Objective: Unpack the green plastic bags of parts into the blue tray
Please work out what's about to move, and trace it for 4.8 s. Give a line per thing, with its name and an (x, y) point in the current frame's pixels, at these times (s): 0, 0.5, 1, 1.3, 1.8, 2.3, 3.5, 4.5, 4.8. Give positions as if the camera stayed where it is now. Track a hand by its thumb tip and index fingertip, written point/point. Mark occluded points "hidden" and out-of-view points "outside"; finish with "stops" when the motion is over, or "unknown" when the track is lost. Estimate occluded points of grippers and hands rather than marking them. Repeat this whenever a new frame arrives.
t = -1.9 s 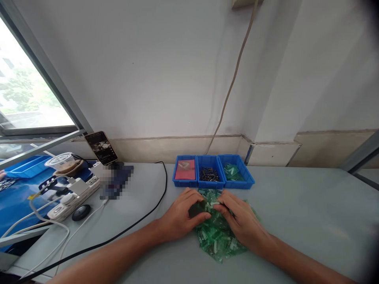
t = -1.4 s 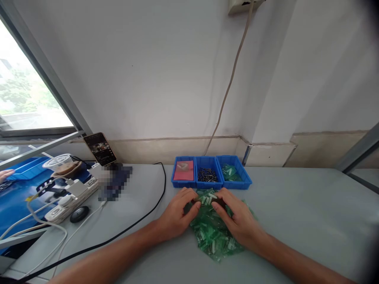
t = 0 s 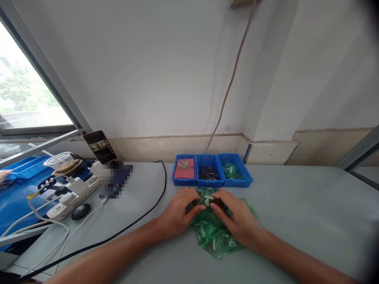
left hand: (205, 207)/(198, 210) (207, 211)/(197, 210) (204, 208)/(204, 206) (204, 211)/(203, 208) (206, 213)/(205, 210) (205, 213)/(204, 209) (209, 217)/(205, 211) (205, 213)/(199, 217) (205, 217)/(194, 220)
right hand: (214, 204)/(211, 203) (214, 203)/(212, 206) (215, 206)/(209, 205) (213, 208)/(212, 213) (213, 209)/(211, 213) (212, 210)/(211, 214) (212, 210)/(213, 214) (211, 210)/(219, 221) (210, 213)/(219, 222)

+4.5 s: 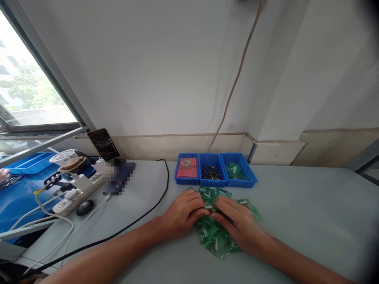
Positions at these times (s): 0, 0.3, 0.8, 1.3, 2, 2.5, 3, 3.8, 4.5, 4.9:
green plastic bag of parts: (210, 207) (209, 208) (211, 211) (211, 206) (209, 203) (209, 199) (201, 191) (203, 191) (210, 200) (230, 177)
left hand: (208, 213)/(201, 217) (208, 217)/(197, 219) (206, 212)/(192, 218) (208, 210)/(201, 215) (202, 207)/(205, 203) (204, 205)/(203, 205) (196, 188)/(194, 192) (199, 192)/(195, 199) (207, 203)/(200, 210) (201, 196)/(201, 201)
right hand: (214, 210)/(222, 221) (213, 213)/(222, 222) (210, 225)/(210, 201) (212, 210)/(211, 207) (212, 206)/(215, 212) (219, 198)/(217, 201) (220, 200)/(211, 200) (219, 204)/(206, 198) (220, 203)/(213, 201) (229, 184)/(228, 184)

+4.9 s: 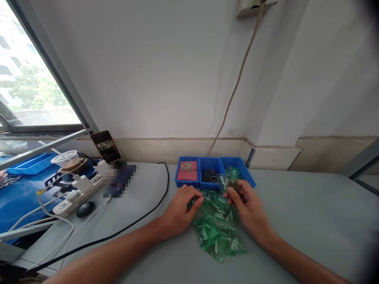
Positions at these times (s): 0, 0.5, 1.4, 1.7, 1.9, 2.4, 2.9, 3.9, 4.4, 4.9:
green plastic bag of parts: (229, 181) (239, 173) (235, 174) stops
green plastic bag of parts: (216, 206) (216, 206) (216, 206) (216, 206) (216, 206) (210, 207) (211, 205) (214, 194) (212, 194) (218, 197)
left hand: (202, 198)/(202, 204) (201, 199)/(202, 203) (206, 212)/(206, 197) (206, 210)/(205, 198) (204, 207)/(206, 198) (205, 211)/(207, 202) (208, 216)/(206, 202) (202, 199)/(200, 195) (201, 200)/(200, 195) (202, 204)/(204, 203)
right hand: (228, 188)/(228, 188) (240, 177)/(248, 173) (233, 186)/(232, 173) (212, 212)/(207, 196) (211, 213)/(207, 195) (217, 207)/(210, 206) (221, 202)/(214, 200) (227, 196)/(223, 189) (223, 200)/(219, 192) (230, 198)/(222, 188)

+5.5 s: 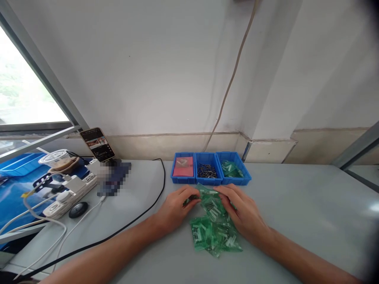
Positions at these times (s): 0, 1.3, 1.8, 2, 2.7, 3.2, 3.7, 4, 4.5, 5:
left hand: (198, 201)/(200, 199) (197, 202)/(205, 194) (202, 204)/(196, 208) (202, 205)/(194, 210) (201, 200)/(198, 199) (204, 207)/(205, 189) (207, 212)/(206, 193) (204, 208)/(204, 198) (204, 207)/(204, 193) (206, 212)/(204, 199)
right hand: (222, 196)/(213, 191) (217, 199)/(215, 202) (214, 204)/(211, 199) (215, 202)/(211, 191) (216, 198)/(215, 201) (214, 201)/(213, 196) (214, 203)/(210, 202) (212, 207)/(207, 195) (209, 207)/(207, 202) (210, 206)/(208, 206)

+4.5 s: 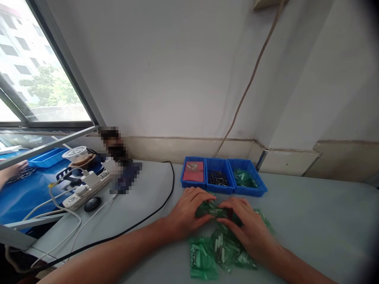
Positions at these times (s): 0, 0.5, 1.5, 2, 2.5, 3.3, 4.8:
left hand: (215, 216)/(215, 201) (217, 221)/(216, 207) (218, 226)/(217, 207) (215, 219)/(214, 211) (213, 214)/(209, 216) (217, 222)/(218, 204) (217, 222)/(215, 210)
right hand: (220, 217)/(218, 211) (222, 216)/(219, 214) (224, 215)/(223, 221) (224, 214)/(223, 220) (222, 221)/(218, 213) (225, 213)/(225, 219) (225, 213)/(224, 220)

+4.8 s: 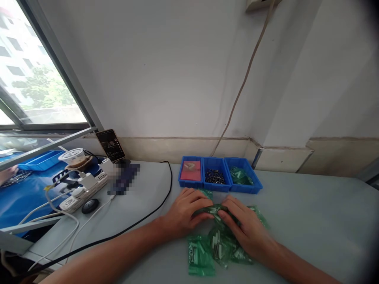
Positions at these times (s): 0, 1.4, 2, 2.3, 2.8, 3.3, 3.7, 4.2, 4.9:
left hand: (214, 219)/(212, 208) (210, 209)/(207, 207) (212, 215)/(209, 214) (216, 223)/(212, 206) (210, 212)/(207, 210) (210, 217)/(213, 208) (218, 231)/(218, 204) (208, 208)/(210, 205) (207, 209)/(213, 206)
right hand: (221, 210)/(221, 217) (215, 220)/(212, 205) (214, 221)/(212, 212) (220, 211)/(220, 218) (216, 217)/(215, 203) (220, 212)/(220, 219) (223, 209)/(230, 221) (216, 218)/(215, 204) (216, 218)/(212, 204)

